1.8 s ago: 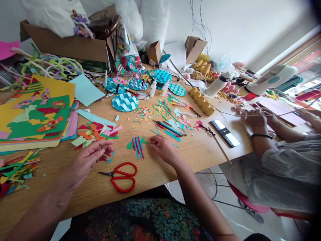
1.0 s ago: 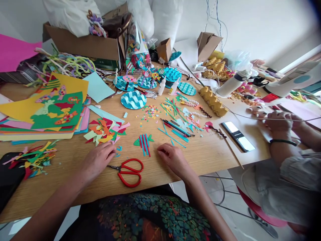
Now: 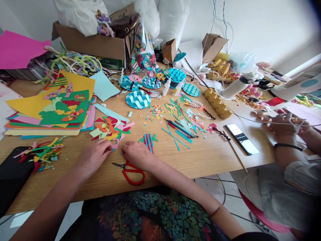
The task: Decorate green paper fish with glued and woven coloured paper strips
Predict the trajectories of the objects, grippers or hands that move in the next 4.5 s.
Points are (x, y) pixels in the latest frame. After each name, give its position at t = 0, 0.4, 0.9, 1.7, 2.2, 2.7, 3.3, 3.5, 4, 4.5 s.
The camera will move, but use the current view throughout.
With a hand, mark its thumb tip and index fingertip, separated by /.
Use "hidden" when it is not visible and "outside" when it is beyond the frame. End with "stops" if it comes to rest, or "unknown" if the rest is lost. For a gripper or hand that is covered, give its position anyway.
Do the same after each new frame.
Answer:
tiny paper scrap: hidden hidden (133, 139) hidden hidden (137, 143) (139, 141) (142, 142) (143, 141) (145, 139)
left hand: (112, 148)/(110, 152) (114, 149)/(120, 147) (129, 147)/(134, 141) (129, 151)/(129, 152) (127, 149)/(129, 153) (138, 144)/(136, 144) (140, 141)/(138, 148) (144, 142)/(139, 149) (144, 143)/(140, 146) (145, 141)/(142, 143)
right hand: (126, 151)/(125, 153) (126, 151)/(126, 152) (133, 144)/(135, 148) (144, 147)/(143, 150) (147, 149)/(145, 153) (138, 148)/(137, 147) (145, 145)/(142, 147) (145, 146)/(144, 149) (158, 144)/(155, 145) (153, 146)/(151, 148)

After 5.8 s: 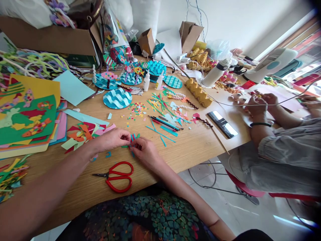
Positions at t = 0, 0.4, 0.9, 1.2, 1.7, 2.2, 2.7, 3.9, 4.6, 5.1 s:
red-handled scissors: (116, 176) (116, 176) (114, 178) (128, 167) (132, 154) (132, 155) (132, 154) (114, 181) stops
tiny paper scrap: (130, 141) (127, 140) (103, 140) (100, 139) (106, 144) (108, 145) (108, 146) (112, 151) (124, 154) (125, 152)
left hand: (130, 143)/(127, 146) (128, 142)/(124, 144) (105, 142)/(100, 143) (100, 142)/(95, 144) (108, 143)/(103, 145) (109, 144)/(105, 145) (110, 145)/(104, 147) (112, 152)/(112, 154) (118, 156)/(125, 158) (119, 155)/(123, 156)
right hand: (132, 149)/(130, 148) (125, 163)/(124, 160) (121, 177)/(120, 175) (127, 171)/(131, 171) (131, 158)/(134, 155) (130, 157)/(131, 156) (130, 158)/(131, 156) (115, 165)/(117, 171) (126, 154)/(127, 159) (128, 148)/(129, 155)

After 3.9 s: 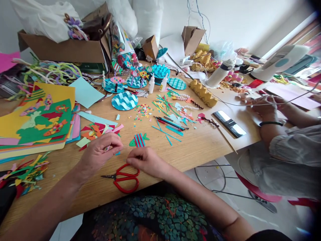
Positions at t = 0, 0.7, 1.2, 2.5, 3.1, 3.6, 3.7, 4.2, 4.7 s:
tiny paper scrap: (123, 147) (134, 150) (134, 149) (134, 142) (136, 140) (136, 140) (136, 140) (135, 141) hidden
left hand: (123, 147)/(123, 150) (129, 151)/(135, 154) (129, 151)/(133, 152) (135, 143)/(134, 145) (136, 141)/(136, 141) (136, 140)/(135, 144) stops
right hand: (125, 161)/(127, 166) (136, 150)/(136, 155) (137, 145)/(138, 152) (136, 143)/(138, 146) (137, 141)/(138, 145) (136, 145)/(139, 148) (136, 145)/(139, 149) (149, 145)/(147, 148) (142, 147)/(142, 150)

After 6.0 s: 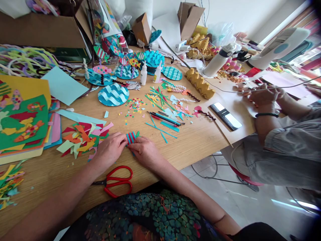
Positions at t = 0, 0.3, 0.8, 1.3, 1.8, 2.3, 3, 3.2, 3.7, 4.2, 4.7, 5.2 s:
green paper fish with red and blue stripes: (131, 139) (131, 139) (131, 139) (130, 139) (129, 140) (126, 139) (125, 141) stops
left hand: (125, 141)/(125, 145) (126, 141)/(125, 145) (124, 138)/(125, 141) (119, 148)/(127, 146) (120, 151)/(128, 147) (120, 152)/(127, 147) (119, 154)/(128, 147) (119, 154)/(128, 147) (118, 149)/(122, 147) (120, 154)/(129, 147) stops
right hand: (130, 148)/(127, 148) (130, 148)/(127, 149) (130, 149)/(127, 149) (130, 148)/(126, 148) (132, 146)/(128, 147) (128, 143)/(127, 146) (130, 141)/(126, 145) (129, 141)/(127, 145) (132, 138)/(130, 142) (130, 143)/(128, 148) (130, 138)/(129, 142) (129, 140)/(128, 144)

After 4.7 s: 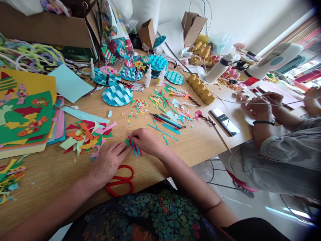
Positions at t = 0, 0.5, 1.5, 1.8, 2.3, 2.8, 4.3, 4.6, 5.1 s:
left hand: (123, 154)/(132, 148) (121, 154)/(132, 149) (121, 152)/(129, 147) (120, 152)/(129, 147) (120, 153)/(129, 147) (120, 153)/(129, 147) (121, 155)/(131, 150) (113, 144)/(119, 140) (119, 145)/(124, 140)
right hand: (134, 138)/(131, 142) (132, 140)/(131, 144) (143, 145)/(140, 149) (143, 146)/(140, 151) (136, 143)/(133, 146) (140, 142)/(137, 146) (135, 137)/(131, 140) (149, 135)/(146, 136) (144, 133)/(140, 134)

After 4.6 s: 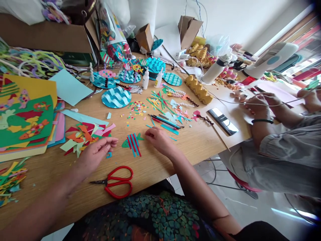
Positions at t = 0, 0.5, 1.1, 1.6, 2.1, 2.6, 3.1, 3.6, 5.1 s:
green paper fish with red and blue stripes: (132, 142) (132, 142) (132, 142) (132, 142) (132, 142) (132, 141) (130, 141) (121, 137) (132, 123)
left hand: (112, 145)/(117, 141) (118, 146)/(122, 141) (116, 145)/(120, 143) (116, 146)/(120, 143) (118, 143)/(120, 137) (118, 145)/(120, 139) (115, 143)/(118, 136) (109, 135)/(116, 133) (124, 122)/(125, 122)
right hand: (148, 136)/(145, 137) (143, 134)/(139, 135) (141, 135)/(137, 134) (140, 136)/(139, 137) (141, 138)/(140, 136) (142, 138)/(136, 132) (138, 137)/(131, 131) (128, 134)/(123, 125) (139, 123)/(136, 122)

